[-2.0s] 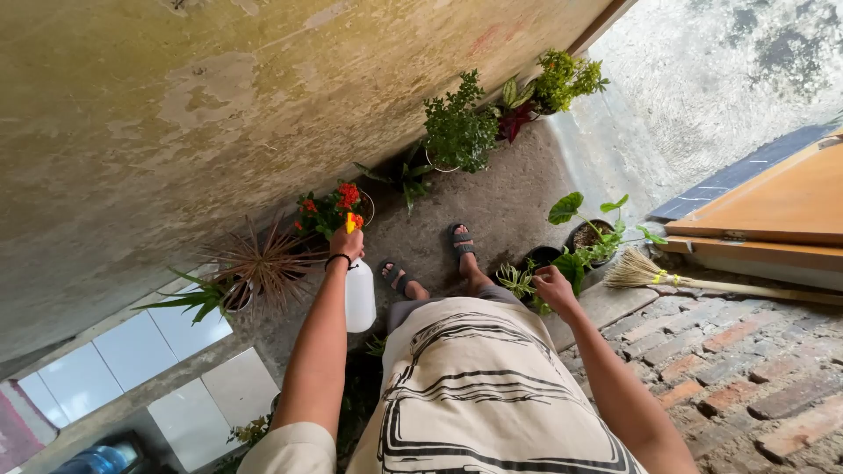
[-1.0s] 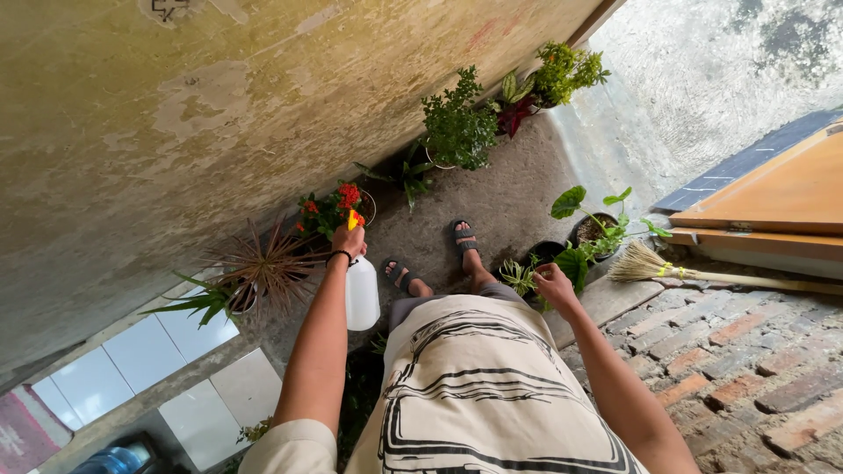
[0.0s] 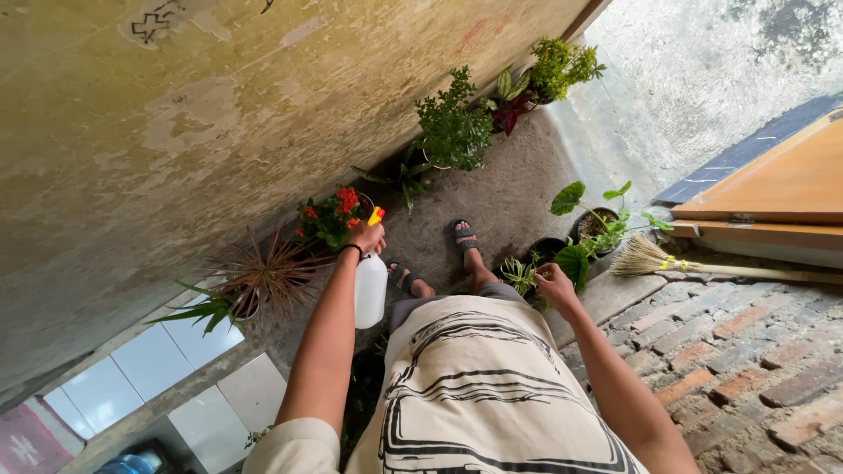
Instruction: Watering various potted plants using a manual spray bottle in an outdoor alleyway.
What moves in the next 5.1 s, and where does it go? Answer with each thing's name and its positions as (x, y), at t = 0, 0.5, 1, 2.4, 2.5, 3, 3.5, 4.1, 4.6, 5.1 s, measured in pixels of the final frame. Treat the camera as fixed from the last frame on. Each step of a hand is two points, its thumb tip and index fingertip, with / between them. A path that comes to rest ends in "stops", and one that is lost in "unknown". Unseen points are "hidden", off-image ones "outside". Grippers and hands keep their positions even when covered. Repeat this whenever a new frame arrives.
white spray bottle with yellow and red trigger: (371, 275) (376, 269) (375, 265) (391, 272) (399, 266) (483, 236) (559, 205) (592, 189) (615, 199) (624, 226)
left hand: (381, 236)/(384, 245) (390, 228)/(390, 231) (384, 223)/(387, 223) (403, 228)/(401, 224) (413, 224)/(414, 219) (490, 186)/(489, 181) (586, 169)/(573, 142) (561, 174)/(587, 199) (568, 178)/(584, 208) (511, 214)/(514, 214)
right hand: (532, 276)/(537, 271) (534, 279)/(537, 273) (538, 278)/(541, 273) (513, 276)/(518, 270) (500, 272)/(503, 265) (463, 261)/(491, 210) (518, 236)/(575, 184) (570, 216)/(597, 174) (667, 151)/(659, 118) (672, 159)/(646, 166)

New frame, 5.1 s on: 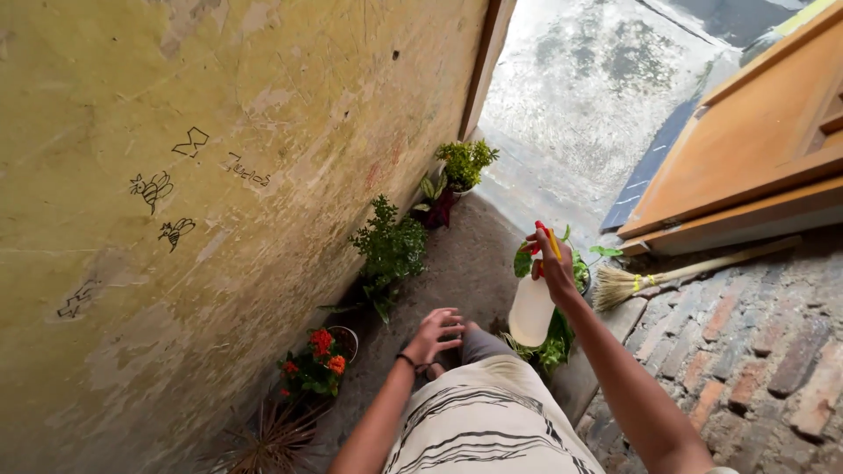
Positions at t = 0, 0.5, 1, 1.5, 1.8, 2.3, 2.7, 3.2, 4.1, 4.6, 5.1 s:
white spray bottle with yellow and red trigger: (535, 292) (541, 275) (545, 253) (549, 242) (548, 241) (544, 243) (545, 246) (548, 248) (543, 249) (536, 246) (535, 248)
right hand: (540, 227)/(528, 237) (530, 212)/(523, 236) (534, 190)/(530, 214) (536, 180)/(530, 203) (534, 180)/(525, 200) (524, 185)/(519, 206) (527, 189)/(521, 207) (532, 190)/(526, 207) (528, 190)/(524, 213) (518, 189)/(514, 210) (516, 191)/(510, 211)

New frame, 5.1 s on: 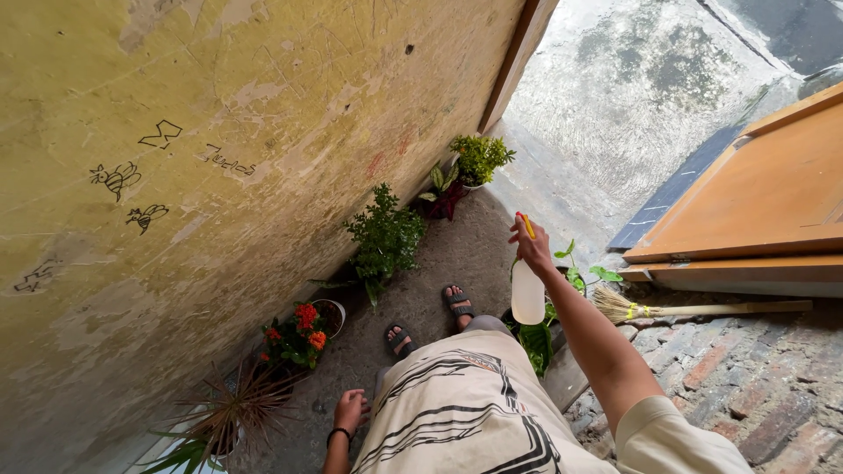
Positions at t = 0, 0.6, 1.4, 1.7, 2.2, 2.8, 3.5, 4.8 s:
white spray bottle with yellow and red trigger: (527, 276) (534, 287) (540, 290) (541, 293) (539, 294) (533, 291) (528, 274) (540, 234)
left hand: (359, 392)/(365, 390) (360, 393)/(366, 391) (363, 393)/(368, 391) (363, 394)/(369, 391) (362, 392)/(368, 391) (362, 394)/(367, 392) (362, 396)/(368, 394) (390, 394)/(396, 392)
right hand: (518, 215)/(510, 233) (525, 227)/(517, 244) (531, 230)/(528, 250) (532, 233)/(527, 246) (528, 236)/(523, 251) (519, 233)/(515, 247) (523, 212)/(513, 232) (532, 174)/(526, 193)

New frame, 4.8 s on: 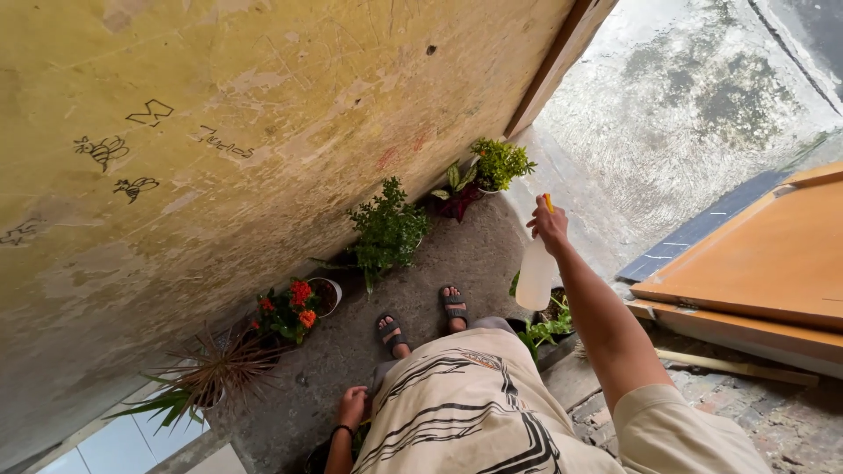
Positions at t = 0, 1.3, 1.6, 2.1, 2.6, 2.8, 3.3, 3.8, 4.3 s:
white spray bottle with yellow and red trigger: (537, 258) (571, 234) (580, 226) (601, 214) (601, 216) (596, 217) (588, 219) (582, 218) (577, 223)
left hand: (361, 389)/(368, 387) (355, 343)/(360, 344) (380, 350)/(385, 351) (424, 342)/(427, 341) (428, 349)/(431, 347) (424, 343)/(427, 343) stops
right hand: (539, 196)/(531, 214) (566, 168)/(557, 189) (569, 164)/(565, 185) (579, 159)/(578, 179) (578, 162)/(573, 180) (573, 163)/(569, 182) (566, 166)/(562, 183) (559, 167)/(560, 185) (553, 173)/(554, 191)

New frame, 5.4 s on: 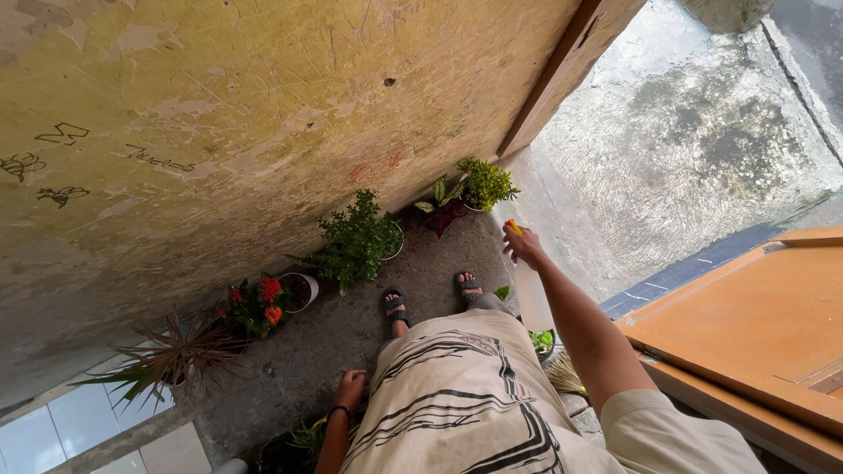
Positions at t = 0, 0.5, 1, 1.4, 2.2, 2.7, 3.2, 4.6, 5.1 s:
white spray bottle with yellow and red trigger: (527, 279) (513, 281) (511, 282) (512, 285) (509, 285) (505, 289) (512, 282) (504, 257) (511, 253)
left hand: (362, 373)/(367, 372) (362, 377)/(367, 375) (364, 381)/(368, 378) (363, 380)/(368, 377) (364, 375)/(369, 373) (362, 374)/(367, 373) (361, 375)/(366, 373) (364, 385)/(368, 384) (373, 388)/(377, 385)
right hand: (505, 225)/(503, 242) (487, 227)/(487, 245) (484, 228)/(486, 246) (485, 230)/(486, 247) (479, 236)/(484, 254) (472, 241)/(476, 255) (486, 227)/(488, 247) (476, 203)/(473, 218) (478, 199)/(478, 219)

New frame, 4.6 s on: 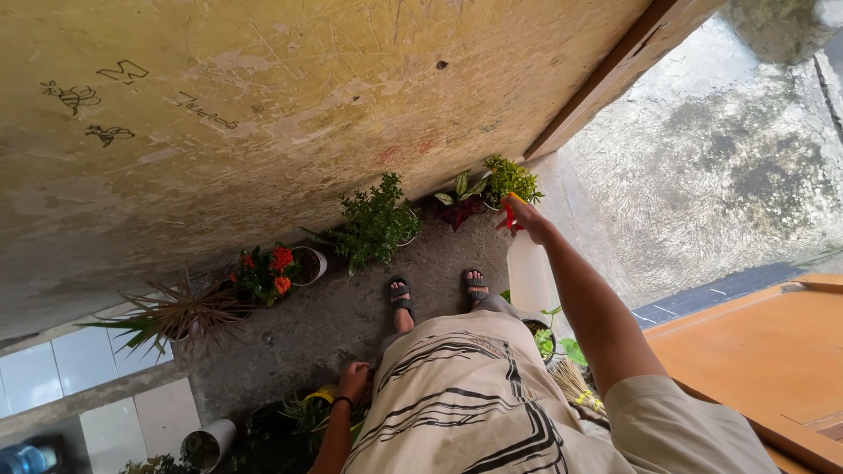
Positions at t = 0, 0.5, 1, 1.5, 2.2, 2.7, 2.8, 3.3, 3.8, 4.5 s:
white spray bottle with yellow and red trigger: (526, 257) (532, 253) (530, 255) (529, 259) (522, 272) (515, 274) (515, 275) (517, 273) (531, 276) (537, 282)
left hand: (366, 364)/(370, 364) (375, 369)/(378, 367) (374, 366)/(377, 365) (374, 364)/(378, 362) (372, 357)/(376, 356) (372, 353)/(375, 351) (371, 353)/(374, 350) (367, 353)/(370, 349) stops
right hand: (504, 199)/(499, 214) (507, 195)/(503, 215) (502, 201)/(502, 221) (499, 203)/(498, 225) (491, 217)/(493, 238) (483, 223)/(485, 239) (484, 223)/(485, 237) (488, 220)/(489, 236) (509, 220)/(510, 238) (517, 225)/(514, 244)

